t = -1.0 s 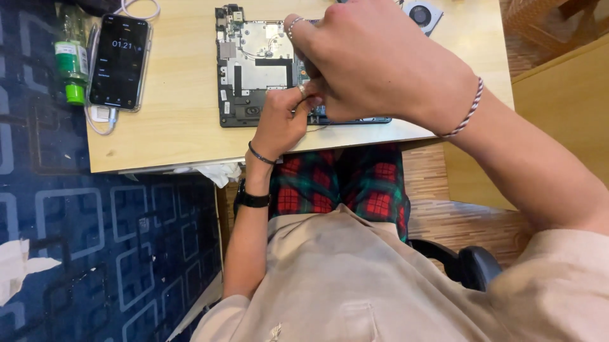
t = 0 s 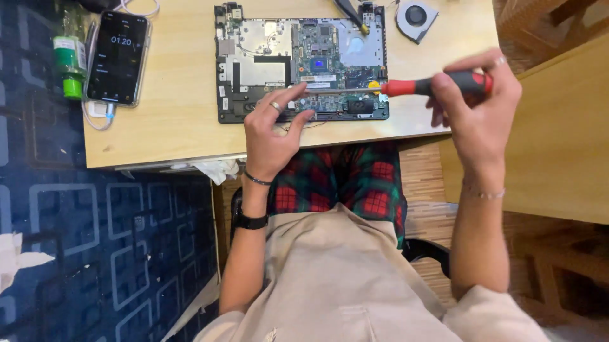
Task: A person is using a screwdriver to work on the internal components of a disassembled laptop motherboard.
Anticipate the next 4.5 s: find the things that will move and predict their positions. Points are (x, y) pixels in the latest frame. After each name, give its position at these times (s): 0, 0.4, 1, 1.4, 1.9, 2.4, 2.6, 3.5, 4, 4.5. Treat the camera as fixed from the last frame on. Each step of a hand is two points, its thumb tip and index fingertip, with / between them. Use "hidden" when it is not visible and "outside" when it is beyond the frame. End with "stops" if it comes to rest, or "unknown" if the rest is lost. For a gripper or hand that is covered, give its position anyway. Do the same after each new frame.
red and black screwdriver: (407, 87) (398, 128) (418, 150) (429, 160) (443, 169) (448, 170) (449, 170) (420, 144) (360, 78) (343, 80)
left hand: (313, 108)/(307, 85) (333, 108)/(331, 104) (322, 109)/(323, 109) (333, 126)/(331, 124) (341, 131)/(343, 131) (342, 132)/(343, 139) (341, 133)/(342, 141) (315, 126)/(310, 120) (295, 113)/(296, 96) (293, 112)/(295, 99)
right hand: (431, 74)/(447, 76) (439, 132)/(427, 131) (462, 158)/(460, 155) (478, 170)/(483, 168) (492, 180)/(503, 174) (499, 178)/(514, 173) (500, 176)/(518, 173) (465, 142)/(488, 135) (372, 73)/(394, 58) (350, 75)/(365, 59)

